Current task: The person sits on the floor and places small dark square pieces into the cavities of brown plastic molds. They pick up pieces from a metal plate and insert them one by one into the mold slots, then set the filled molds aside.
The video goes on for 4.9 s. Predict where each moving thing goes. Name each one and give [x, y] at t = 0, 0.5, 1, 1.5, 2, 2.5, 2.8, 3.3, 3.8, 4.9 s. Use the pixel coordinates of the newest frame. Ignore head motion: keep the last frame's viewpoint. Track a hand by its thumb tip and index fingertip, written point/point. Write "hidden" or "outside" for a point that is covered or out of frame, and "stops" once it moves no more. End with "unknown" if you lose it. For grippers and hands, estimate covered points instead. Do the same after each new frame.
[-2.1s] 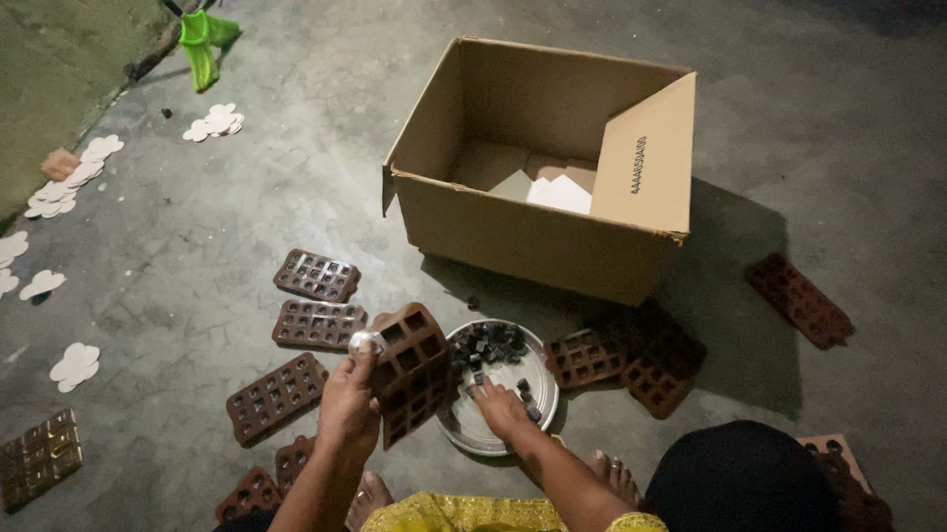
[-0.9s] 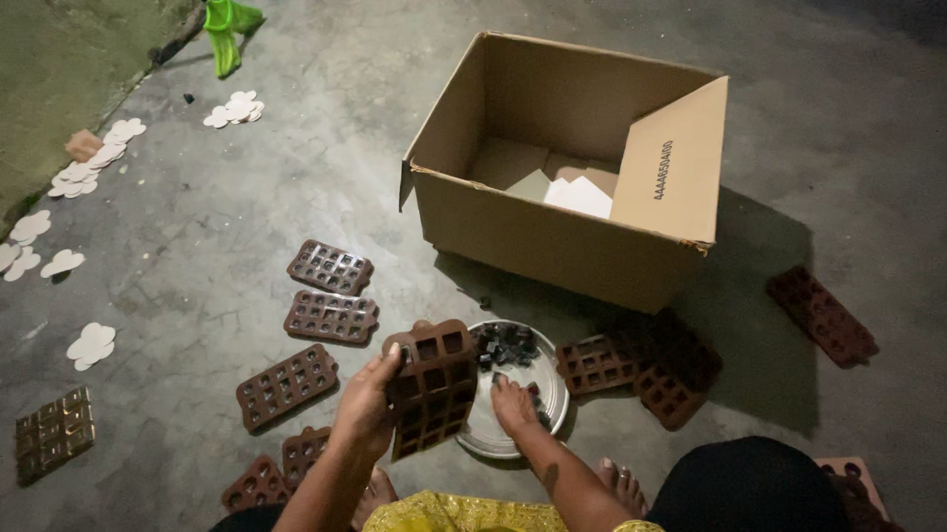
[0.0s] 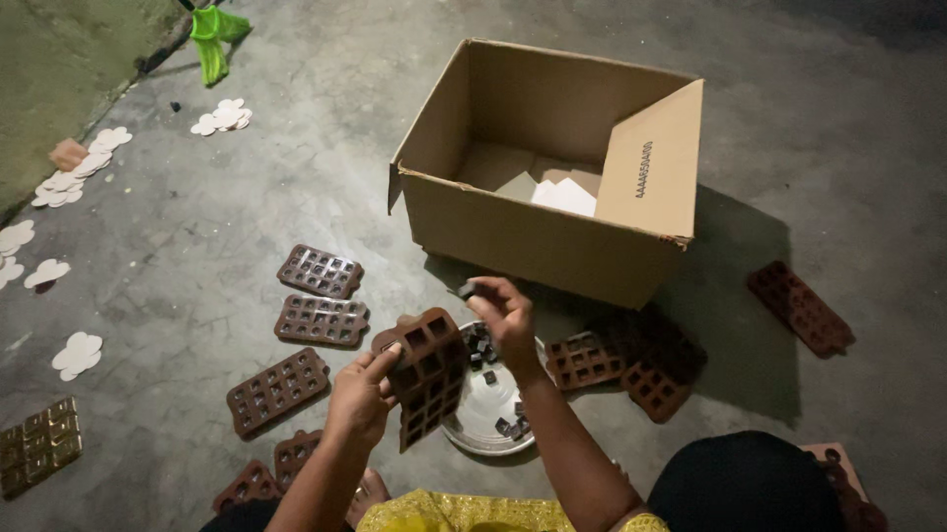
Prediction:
brown silicone mold with square cavities: [423, 375] [420, 379] [416, 384] [417, 386] [413, 387] [411, 394] stops
small dark square piece: [466, 291] [406, 336] [411, 340] [416, 347] hidden hidden hidden hidden hidden hidden
left hand: [392, 349]/[399, 348] [391, 348]/[399, 343] [401, 349]/[411, 352] [400, 349]/[411, 347] [393, 347]/[404, 346] [400, 350]/[408, 351] [405, 354]/[413, 352] [408, 359]/[409, 350] [400, 366]/[403, 357] [404, 374]/[405, 363]
right hand: [475, 301]/[472, 287] [422, 361]/[410, 339] [428, 351]/[420, 332] [429, 361]/[423, 339] [429, 360]/[417, 350] [429, 363]/[425, 346] [427, 363]/[424, 349] [419, 353]/[417, 339] [468, 352]/[477, 333] [469, 407]/[454, 387]

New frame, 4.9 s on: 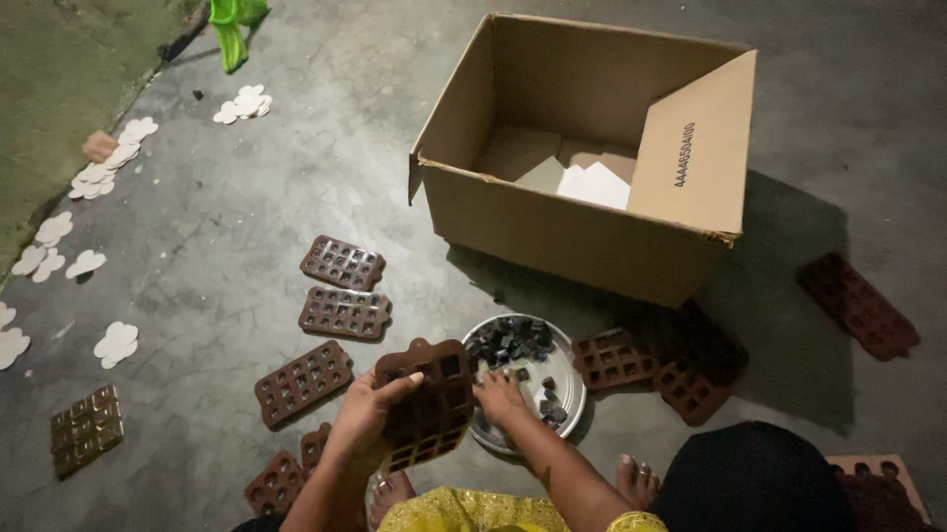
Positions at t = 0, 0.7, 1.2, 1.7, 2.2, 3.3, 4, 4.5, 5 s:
brown silicone mold with square cavities: [428, 400] [423, 391] [422, 386] [428, 385] [429, 386] [447, 369] [438, 358] [433, 364] [435, 365]
small dark square piece: hidden hidden hidden hidden hidden [409, 344] [395, 325] [403, 328] hidden
small dark square piece: hidden hidden [498, 305] [447, 334] [439, 339] [436, 334] [422, 314] [424, 319] hidden
left hand: [414, 377]/[415, 366] [416, 367]/[419, 352] [409, 355]/[418, 347] [414, 356]/[420, 343] [419, 360]/[426, 347] [428, 362]/[427, 336] [414, 342]/[420, 330] [411, 343]/[427, 336] [416, 343]/[431, 343]
right hand: [483, 403]/[467, 382] [513, 380]/[502, 372] [507, 304]/[503, 295] [456, 333]/[453, 323] [446, 346]/[444, 335] [465, 318]/[459, 314] [490, 300]/[489, 289] [447, 349]/[450, 335] [431, 366]/[432, 347]

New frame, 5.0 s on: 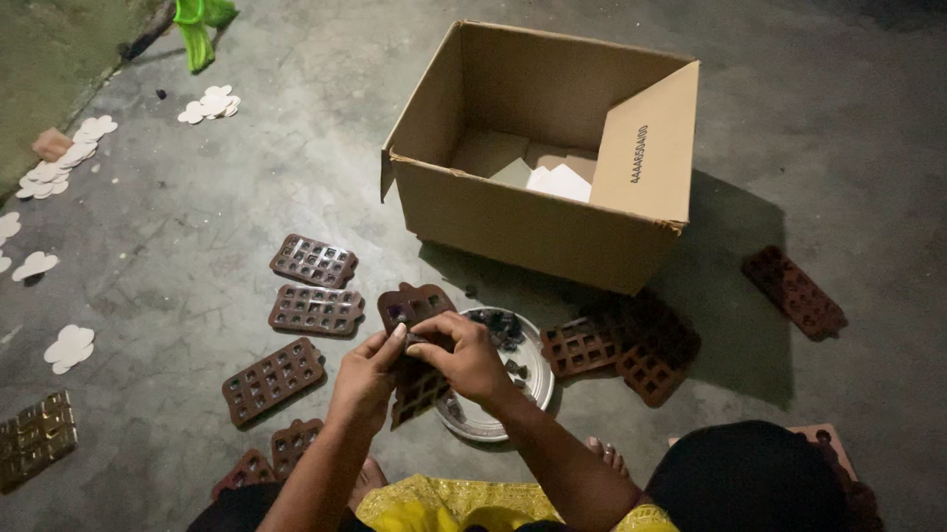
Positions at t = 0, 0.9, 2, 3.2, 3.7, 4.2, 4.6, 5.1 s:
small dark square piece: hidden hidden hidden [470, 300] [417, 327] [414, 326] [419, 332] hidden
right hand: [414, 351]/[415, 333] [422, 337]/[425, 328] [466, 400]/[456, 378] [479, 296]/[481, 294] [418, 339]/[432, 334] [419, 338]/[418, 315] [420, 348]/[416, 320] [418, 341]/[422, 324]

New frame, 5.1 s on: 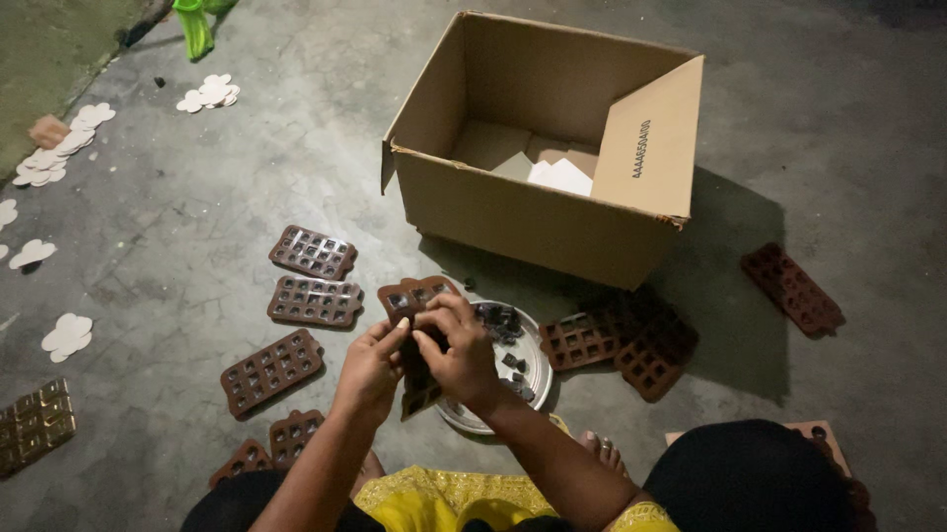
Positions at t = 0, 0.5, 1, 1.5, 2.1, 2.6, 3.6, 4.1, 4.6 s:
brown silicone mold with square cavities: [419, 344] [412, 333] [416, 331] [415, 330] [426, 342] [419, 334] [424, 318] [426, 320] [424, 335]
small dark square piece: hidden hidden hidden [431, 322] [425, 317] [425, 322] [445, 304] [439, 306] hidden
left hand: [400, 324]/[409, 321] [394, 320]/[401, 309] [400, 321]/[406, 310] [396, 316]/[405, 310] [412, 319]/[416, 313] [398, 317]/[407, 313] [415, 322]/[417, 302] stops
right hand: [418, 336]/[423, 318] [416, 332]/[424, 322] [420, 329]/[424, 306] [424, 335]/[427, 313] [426, 328]/[430, 304] [421, 334]/[426, 314] [441, 313]/[448, 293] [435, 321]/[435, 293] [427, 326]/[428, 302]

